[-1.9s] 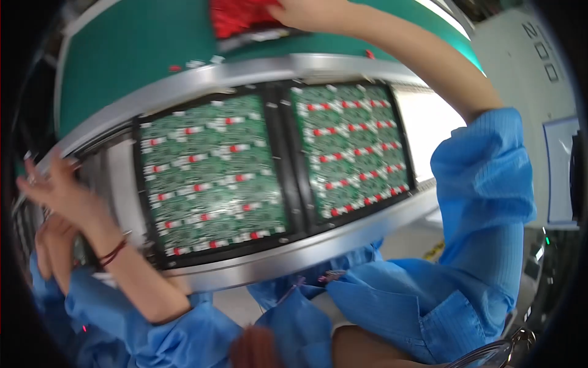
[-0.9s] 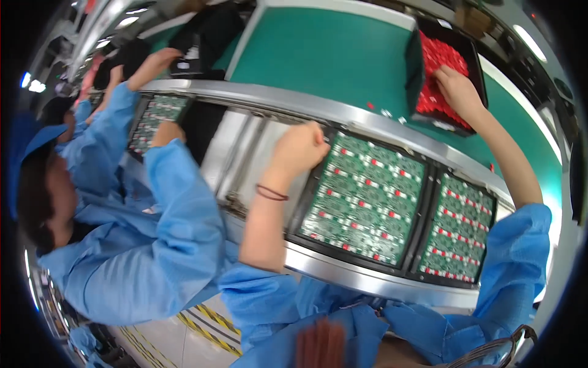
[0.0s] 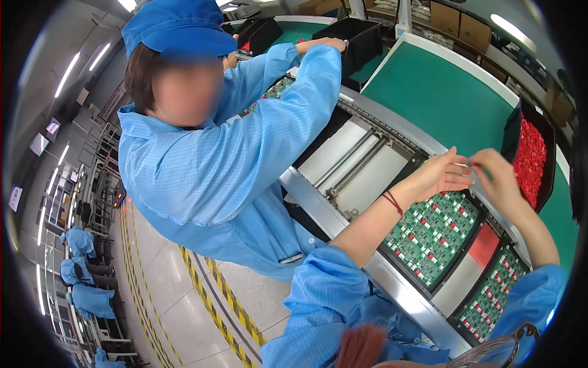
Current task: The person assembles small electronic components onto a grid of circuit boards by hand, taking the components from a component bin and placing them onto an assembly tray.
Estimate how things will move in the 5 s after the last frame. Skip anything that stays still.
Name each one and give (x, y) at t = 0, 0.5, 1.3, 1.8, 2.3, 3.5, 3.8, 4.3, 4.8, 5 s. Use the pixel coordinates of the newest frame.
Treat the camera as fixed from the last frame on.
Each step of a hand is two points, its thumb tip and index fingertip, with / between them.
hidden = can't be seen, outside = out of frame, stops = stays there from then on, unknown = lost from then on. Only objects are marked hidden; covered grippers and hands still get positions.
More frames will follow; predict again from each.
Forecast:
small red connector: hidden hidden (468, 203) (472, 212) (471, 219) (476, 229) (471, 229) stops
left hand: (452, 146)/(466, 162) (463, 172)/(469, 176) (439, 150)/(442, 150) (448, 162)/(447, 167) unknown
right hand: (480, 168)/(477, 159) (483, 190)/(481, 181) (474, 211)/(468, 204) (474, 218)/(472, 212) (472, 222)/(472, 220) (482, 232)/(482, 228) (507, 192)/(507, 186) (520, 159)/(521, 145) (514, 162)/(513, 153) (501, 160)/(502, 153)

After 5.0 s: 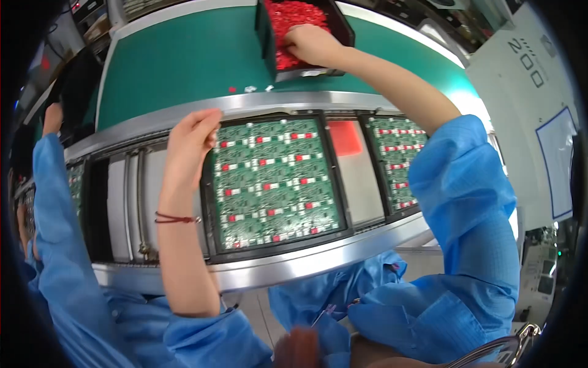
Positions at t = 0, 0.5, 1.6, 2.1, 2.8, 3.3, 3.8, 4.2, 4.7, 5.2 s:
small red connector: hidden (311, 112) (322, 153) stops
small red connector: hidden hidden hidden hidden hidden (306, 105) (320, 130) (336, 173) stops
left hand: (223, 109)/(224, 111) (217, 100)/(217, 104) (219, 103)/(219, 117) (220, 105)/(219, 118) (206, 103)/(204, 110) (290, 111)/(288, 108) (298, 137)/(294, 132) (315, 179)/(311, 176) stops
right hand: (298, 49)/(294, 43) (324, 111)/(316, 106) (329, 157)/(328, 151) (330, 157)/(330, 152) (345, 148)/(356, 151) (336, 93)/(337, 104) (329, 48)/(327, 47) (340, 52)/(338, 51) (347, 55)/(345, 56) (348, 51)/(342, 50)

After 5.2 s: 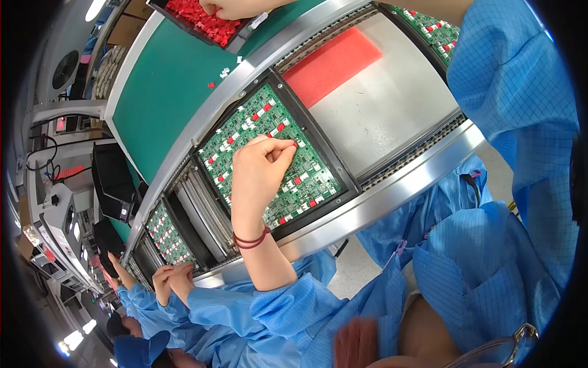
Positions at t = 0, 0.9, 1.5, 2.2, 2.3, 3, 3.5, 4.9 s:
small red connector: hidden hidden hidden hidden hidden (171, 147) (185, 145) (206, 137)
left hand: (291, 151)/(288, 147) (177, 157)/(174, 140) (168, 155)/(170, 138) (163, 155)/(172, 142) (163, 155)/(172, 142) (163, 153)/(169, 140) (174, 152)/(182, 143) (204, 144)/(208, 133)
right hand: (230, 7)/(226, 10) (324, 162)/(313, 162) (327, 164)/(301, 151) (325, 163)/(302, 151) (325, 163)/(302, 151) (326, 161)/(302, 154) (213, 12)/(212, 2) (259, 81)/(254, 80)

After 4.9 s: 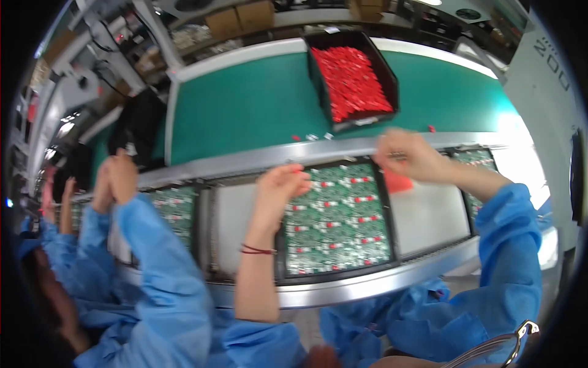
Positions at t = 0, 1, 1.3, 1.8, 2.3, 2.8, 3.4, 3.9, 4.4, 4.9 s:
small red connector: (378, 159) hidden hidden hidden hidden (430, 190) (433, 219) (422, 226) (420, 247) (418, 250)
small red connector: (300, 169) hidden hidden hidden hidden hidden (292, 161) (318, 154) (340, 154) (343, 156)
left hand: (299, 174)/(299, 168) (268, 139)/(268, 130) (370, 138)/(372, 133) (394, 162)/(398, 158) (311, 162)/(308, 153) (330, 171)/(327, 163) (291, 168)/(287, 162) (322, 156)/(316, 149) (343, 157)/(338, 150) (347, 159)/(343, 150)
right hand: (383, 162)/(382, 160) (366, 214)/(358, 207) (367, 215)/(361, 203) (392, 163)/(389, 155) (414, 182)/(410, 173) (432, 179)/(427, 175) (439, 221)/(434, 214) (427, 232)/(420, 226) (423, 254)/(421, 248) (420, 254)/(422, 249)

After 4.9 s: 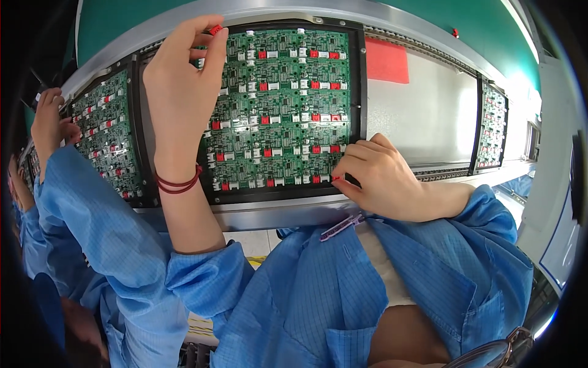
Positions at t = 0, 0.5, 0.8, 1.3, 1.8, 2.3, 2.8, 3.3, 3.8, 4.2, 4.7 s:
small red connector: (336, 178) (339, 181) (341, 179) (343, 175) (353, 175) (342, 170) (340, 166) (358, 165) stops
small red connector: (216, 29) (221, 31) (221, 31) (224, 30) (233, 26) (221, 40) (208, 38) (213, 47) (237, 43) (256, 47) hidden
left hand: (223, 34)/(218, 19) (237, 40)/(232, 28) (236, 36)/(232, 27) (232, 33)/(231, 28) (239, 35)/(237, 29) (226, 46)/(223, 31) (217, 44)/(213, 30) (223, 56)/(221, 44) (228, 62)/(232, 47) (247, 70)/(250, 52) (254, 70)/(259, 56)
right hand: (340, 182)/(343, 177) (344, 181)/(348, 178) (349, 177)/(350, 175) (353, 172)/(355, 170) (359, 172)/(359, 170) (347, 174)/(346, 169) (346, 172)/(348, 168) (375, 109)/(369, 92) outside outside outside

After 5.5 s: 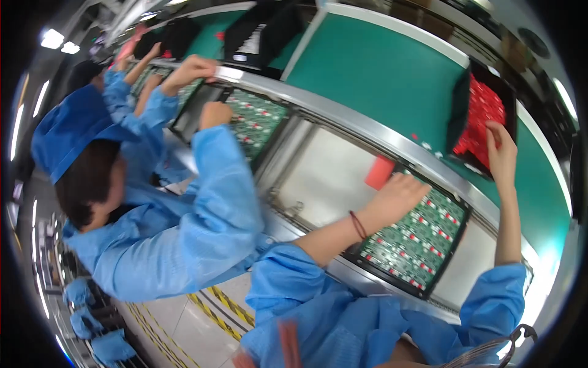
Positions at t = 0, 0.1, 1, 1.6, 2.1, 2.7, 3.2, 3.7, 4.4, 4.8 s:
small red connector: hidden (482, 131) (441, 191) (471, 189) (480, 202) (469, 199) (462, 200) (474, 199) stops
left hand: (411, 199)/(423, 187) (410, 199)/(422, 186) (398, 178)/(402, 159) (401, 186)/(410, 160) (399, 178)/(410, 164) (416, 169)/(423, 160) stops
right hand: (488, 130)/(487, 124) (484, 137)/(482, 129) (445, 192)/(444, 186) (460, 197)/(461, 186) (459, 205)/(457, 198) (449, 202)/(450, 195) (445, 206)/(445, 200) (490, 144)/(489, 130) (485, 137)/(485, 128) (492, 138)/(492, 129)

